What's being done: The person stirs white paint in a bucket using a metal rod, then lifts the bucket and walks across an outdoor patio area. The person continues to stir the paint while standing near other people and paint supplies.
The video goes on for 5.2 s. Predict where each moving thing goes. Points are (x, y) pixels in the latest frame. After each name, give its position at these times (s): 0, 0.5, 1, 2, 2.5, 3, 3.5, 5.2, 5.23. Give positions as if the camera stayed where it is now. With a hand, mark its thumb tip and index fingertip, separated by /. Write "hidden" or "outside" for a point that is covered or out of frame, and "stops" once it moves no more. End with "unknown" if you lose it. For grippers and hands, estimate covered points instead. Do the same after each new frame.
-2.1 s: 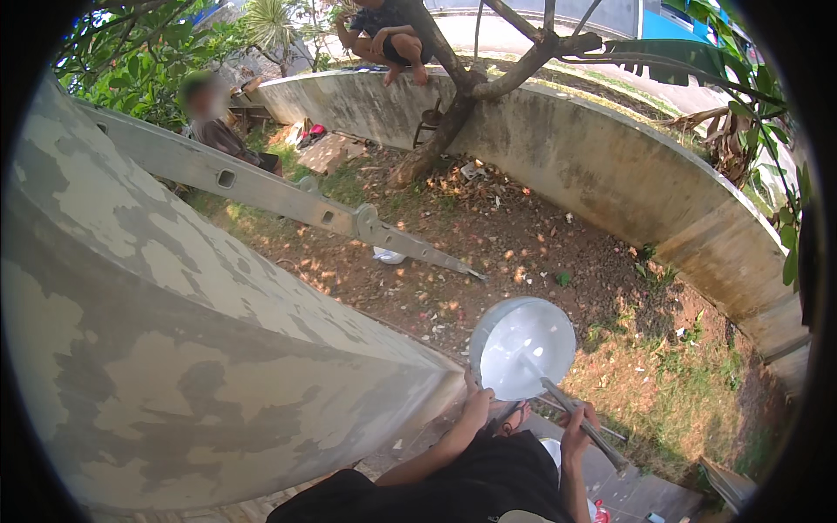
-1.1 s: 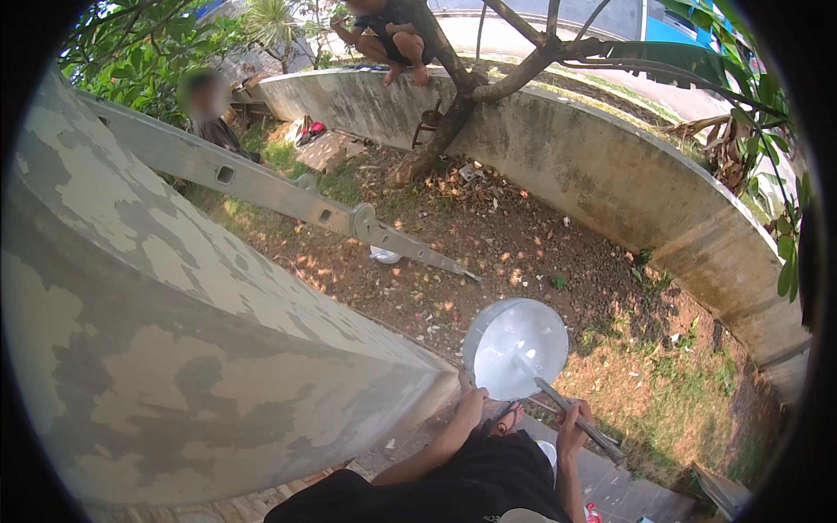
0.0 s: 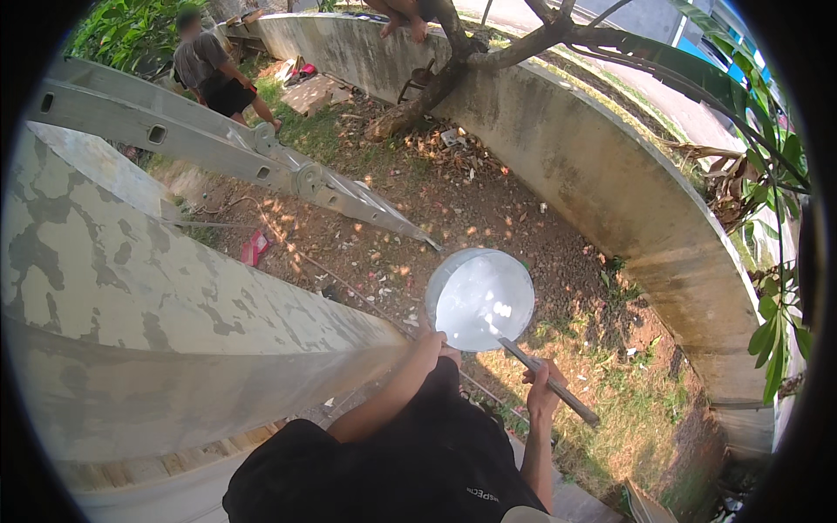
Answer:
white paint bucket: (480, 299) (468, 222) (438, 165) (360, 139) (327, 137) (296, 154) (267, 161) (221, 133) (220, 134)
metal stirring rod: (545, 379) (534, 245) (503, 152) (403, 84) (375, 90) (314, 135) (277, 144) (237, 93) (237, 93)
left hand: (447, 335)/(430, 303) (446, 259)/(424, 239) (439, 198)/(411, 194) (373, 153)/(354, 170) (342, 144)/(325, 163) (321, 154)/(315, 163) (288, 163)/(289, 172) (234, 125)/(226, 144) (234, 125)/(226, 144)
right hand: (546, 361)/(534, 360) (532, 235)/(523, 245) (494, 147)/(490, 152) (394, 89)/(392, 87) (379, 89)/(373, 84) (362, 72)/(365, 74) (345, 74)/(348, 78) (229, 103)/(231, 106) (229, 103)/(231, 107)

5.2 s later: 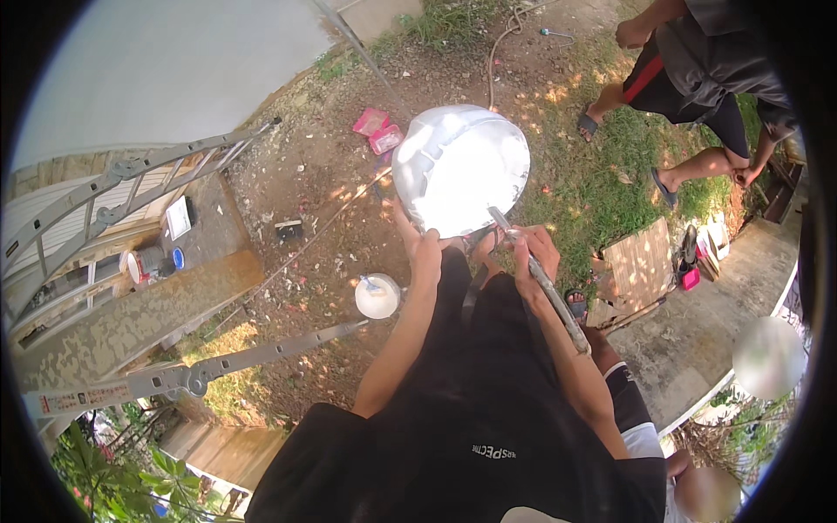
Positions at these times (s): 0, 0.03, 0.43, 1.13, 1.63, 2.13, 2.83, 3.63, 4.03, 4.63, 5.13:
white paint bucket: (460, 170) (459, 168) (432, 127) (409, 105) (441, 75) (466, 25) outside outside outside outside (509, 0)
metal stirring rod: (538, 275) (536, 274) (534, 183) (513, 90) (525, 48) (554, 8) (481, 17) outside outside outside outside
left hand: (433, 232)/(395, 197) (436, 229)/(396, 195) (425, 181)/(384, 162) (418, 153)/(388, 153) (456, 118)/(424, 123) (494, 55)/(482, 54) (466, 3)/(472, 5) outside outside outside outside
right hand: (519, 237)/(511, 234) (517, 237)/(508, 234) (508, 151)/(502, 151) (481, 77)/(479, 83) (491, 37)/(492, 40) outside outside outside outside outside outside

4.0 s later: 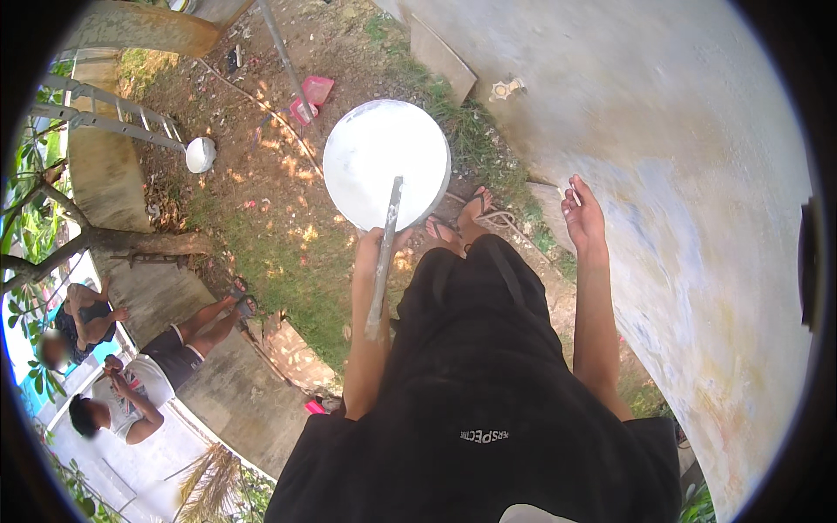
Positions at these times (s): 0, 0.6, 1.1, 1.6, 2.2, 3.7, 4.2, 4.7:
white paint bucket: (386, 165) (379, 215) (360, 211) (364, 201) (443, 155) (483, 130) stops
metal stirring rod: (385, 255) (405, 286) (400, 274) (400, 271) (457, 212) (495, 192) stops
cream plastic tap knob: (501, 90) (501, 90) (501, 90) (501, 90) (514, 95) (537, 94) (537, 94) (512, 93)
left hand: (388, 228)/(397, 225) (394, 267)/(401, 268) (392, 264)/(396, 256) (386, 255)/(395, 249) (448, 195)/(432, 193) (482, 173)/(458, 168) stops
right hand: (577, 178)/(573, 178) (574, 153)/(570, 153) (534, 115)/(532, 117) (531, 122)/(542, 106) (511, 105)/(519, 88) (523, 120)/(527, 108) (494, 98)/(492, 102) (510, 101)/(508, 83)

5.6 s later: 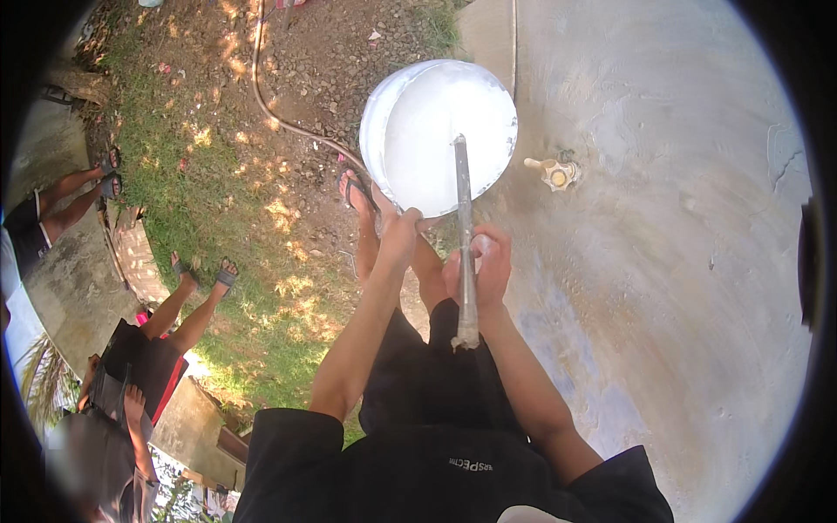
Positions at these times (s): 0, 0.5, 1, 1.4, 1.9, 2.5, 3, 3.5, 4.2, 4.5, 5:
white paint bucket: (438, 137) (368, 139) (328, 183) (248, 200) (180, 206) (160, 207) (166, 217) (151, 211) (174, 225) (205, 221) (199, 216)
metal stirring rod: (464, 238) (540, 312) (592, 283) (345, 460) (256, 466) (235, 438) (231, 423) (272, 437) (294, 409) (271, 427) (273, 471)
left hand: (419, 213)/(379, 176) (368, 243)/(305, 213) (336, 293)/(274, 256) (251, 306)/(206, 262) (196, 306)/(171, 266) (189, 309)/(158, 275) (191, 321)/(160, 284) (182, 311)/(152, 278) (192, 316)/(160, 279) (214, 318)/(190, 270) (219, 315)/(188, 275)
right hand: (452, 250)/(472, 223) (537, 296)/(530, 268) (553, 226)/(514, 257) (266, 431)/(304, 412) (192, 419)/(223, 410) (172, 386)/(161, 342) (180, 394)/(179, 340) (216, 406)/(218, 354) (244, 367)/(241, 334) (221, 394)/(223, 352) (222, 448)/(227, 391)

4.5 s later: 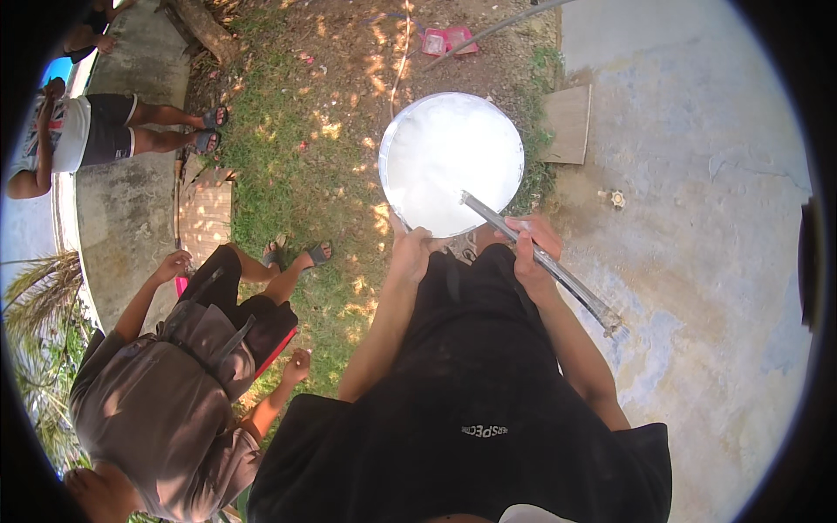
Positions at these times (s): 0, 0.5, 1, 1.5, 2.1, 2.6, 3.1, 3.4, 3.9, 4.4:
white paint bucket: (451, 165) (445, 160) (457, 175) (435, 152) (438, 157) (422, 152) (412, 154) (413, 151) (395, 155) (385, 160)
metal stirring rod: (539, 258) (562, 261) (546, 245) (546, 255) (535, 221) (518, 238) (519, 207) (513, 182) (519, 228) (485, 248)
left hand: (427, 231)/(396, 199) (434, 230)/(391, 203) (435, 238)/(397, 204) (416, 227)/(368, 198) (411, 231)/(363, 194) (404, 224)/(370, 200) (404, 230)/(355, 201) (398, 228)/(353, 196) (390, 234)/(344, 206) (383, 225)/(334, 204)
right hand: (523, 228)/(511, 216) (554, 233)/(540, 219) (533, 219)/(523, 207) (536, 227)/(521, 215) (520, 197)/(508, 185) (504, 210)/(495, 198) (502, 196)/(490, 191) (539, 167)/(525, 192) (484, 200)/(480, 199) (462, 220)/(454, 209)

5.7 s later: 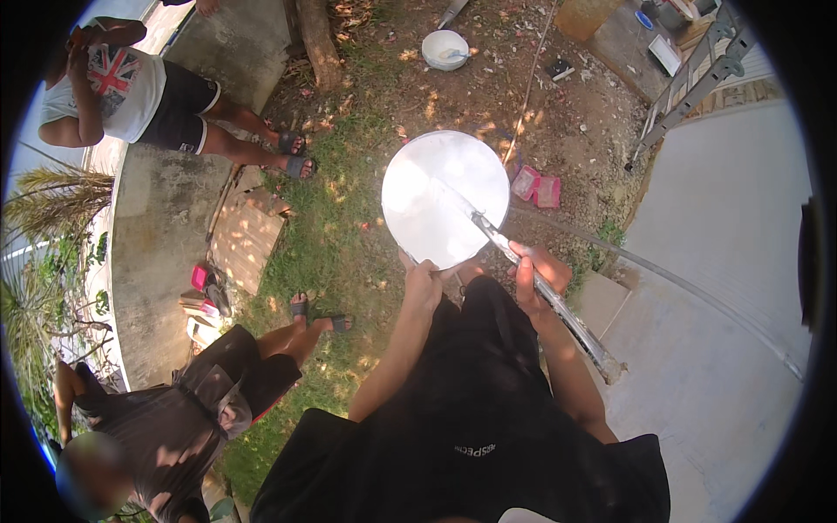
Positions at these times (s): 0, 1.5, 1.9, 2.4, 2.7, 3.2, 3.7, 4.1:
white paint bucket: (446, 199) outside outside outside outside outside outside outside
metal stirring rod: (541, 288) outside outside outside outside outside hidden outside
left hand: (433, 266)/(399, 240) outside outside outside outside outside outside outside
right hand: (518, 259)/(514, 248) outside outside outside outside outside outside outside

